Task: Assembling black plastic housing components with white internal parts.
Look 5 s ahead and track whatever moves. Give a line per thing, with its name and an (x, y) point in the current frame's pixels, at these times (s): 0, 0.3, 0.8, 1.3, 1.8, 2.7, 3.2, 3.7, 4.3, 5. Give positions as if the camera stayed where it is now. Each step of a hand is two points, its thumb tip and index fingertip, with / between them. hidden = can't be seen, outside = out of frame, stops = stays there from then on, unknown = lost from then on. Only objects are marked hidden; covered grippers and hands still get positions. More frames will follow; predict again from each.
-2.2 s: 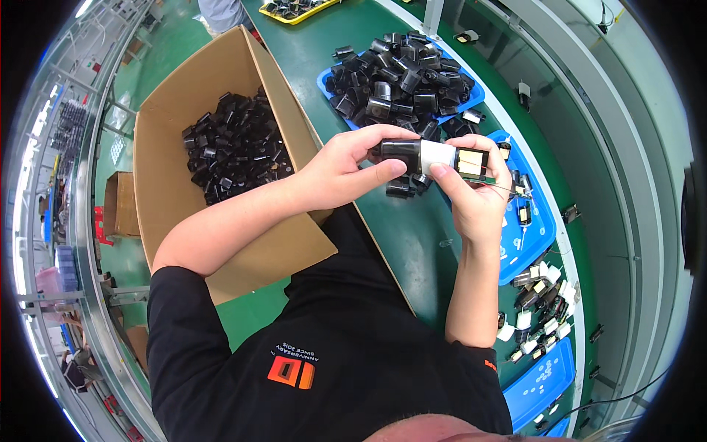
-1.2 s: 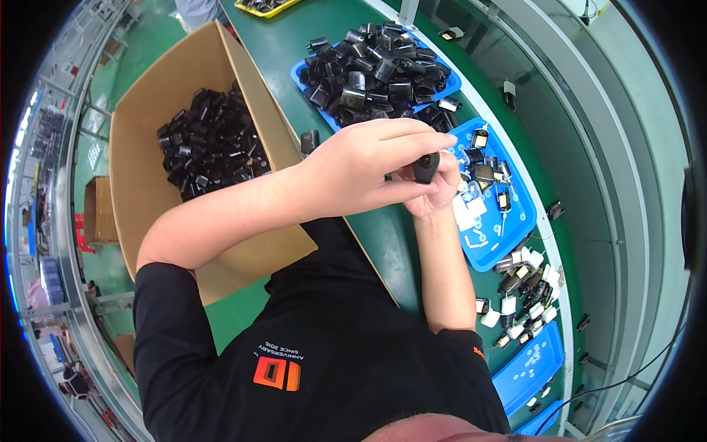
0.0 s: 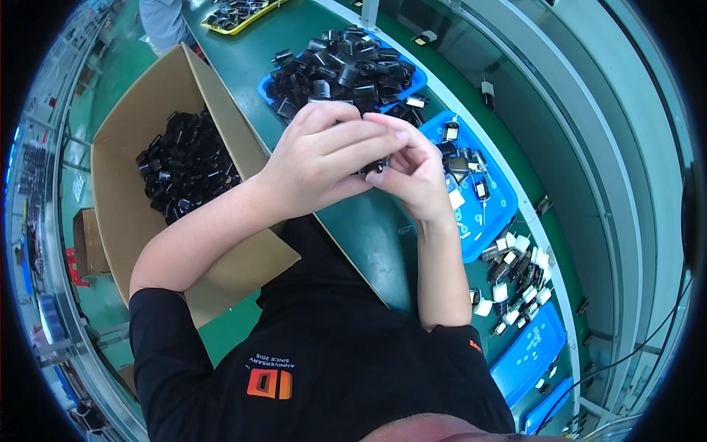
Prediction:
black translucent plastic housing: (376, 166) (402, 143) (390, 146) hidden hidden hidden hidden hidden hidden hidden
black translucent plastic housing: hidden hidden hidden hidden hidden hidden (189, 135) (348, 155) (357, 151) (410, 177)
black base with white insert: (487, 93) (487, 93) (487, 93) (487, 93) (494, 103) (407, 256) (410, 220) (412, 170) (412, 160) hidden
left hand: (372, 175)/(398, 121) (388, 182)/(372, 94) (377, 173)/(370, 99) (217, 219)/(213, 199) (229, 238)/(220, 231) (213, 204)/(217, 203) (180, 131)/(192, 126) (343, 175)/(354, 134) (356, 169)/(367, 132) (409, 200)/(431, 152)
right hand: (374, 176)/(377, 115) (408, 163)/(383, 110) (385, 171)/(387, 115) (538, 184)/(536, 168) (505, 117)/(504, 104) (531, 216)/(530, 195) (475, 203)/(485, 178) (395, 182)/(413, 157) (396, 170)/(408, 148) (426, 168)/(408, 144)

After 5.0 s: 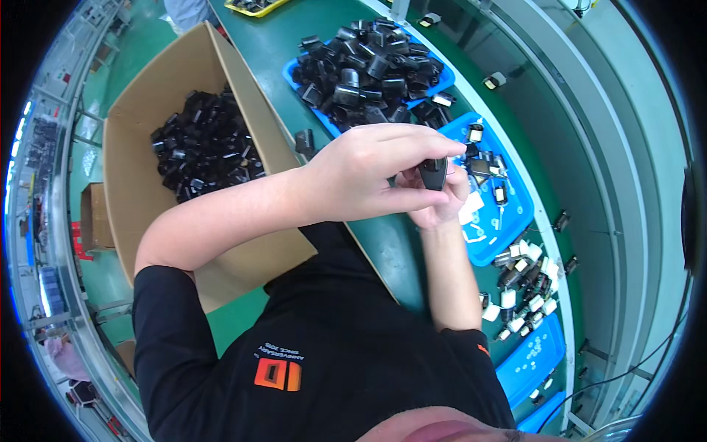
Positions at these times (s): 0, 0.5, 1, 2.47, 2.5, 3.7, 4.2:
black translucent plastic housing: (433, 172) (449, 190) (440, 184) (428, 146) (427, 147) (432, 157) (537, 139)
left hand: (433, 196)/(459, 150) (439, 200)/(459, 170) (439, 200)/(449, 171) (419, 174)/(419, 75) (421, 181)/(421, 87) (418, 182)/(429, 97) (268, 113)/(276, 83)
right hand: (449, 165)/(432, 139) (449, 163)/(428, 157) (446, 164)/(434, 156) (423, 183)/(428, 111) (424, 183)/(427, 111) (422, 187)/(433, 121) (527, 150)/(533, 134)

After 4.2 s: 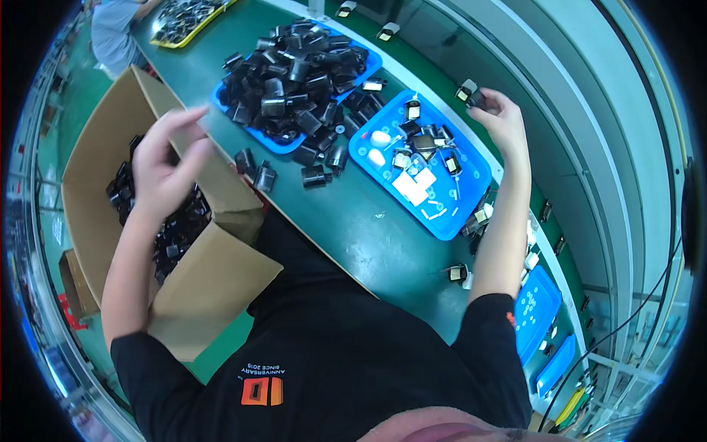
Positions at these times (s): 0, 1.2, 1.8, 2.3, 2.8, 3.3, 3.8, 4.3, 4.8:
black translucent plastic housing: hidden (148, 207) (242, 143) (321, 151) (320, 145) (319, 147) (372, 162) (388, 172) (371, 160)
black base with white insert: (466, 91) (486, 95) (354, 146) (376, 150) (367, 143) (364, 144) hidden hidden hidden
left hand: (200, 147)/(200, 116) (157, 214)/(154, 205) (237, 167)/(237, 134) (314, 168)/(330, 133) (317, 161)/(326, 127) (319, 162)/(327, 131) (368, 184)/(391, 134) (386, 194)/(392, 145) (370, 184)/(383, 135)
right hand: (470, 115)/(473, 97) (497, 100)/(500, 88) (359, 163)/(368, 126) (366, 162)/(369, 137) (357, 152)/(362, 128) (353, 154)/(356, 130) (387, 150)/(374, 127) (392, 144)/(366, 139) (407, 145)/(356, 113)

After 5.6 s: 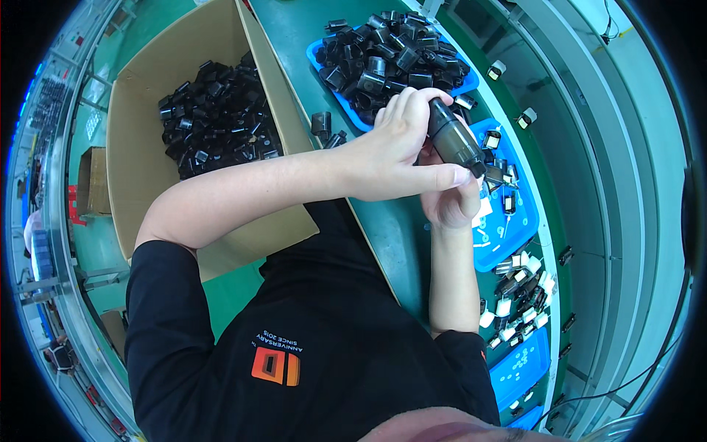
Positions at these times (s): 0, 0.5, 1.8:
black base with white insert: (527, 117) (527, 117) (564, 152)
left hand: (452, 182)/(440, 100) (442, 178)/(447, 86) (219, 157)/(219, 154)
right hand: (463, 174)/(447, 116) (468, 163)/(486, 113) (562, 139)/(557, 135)

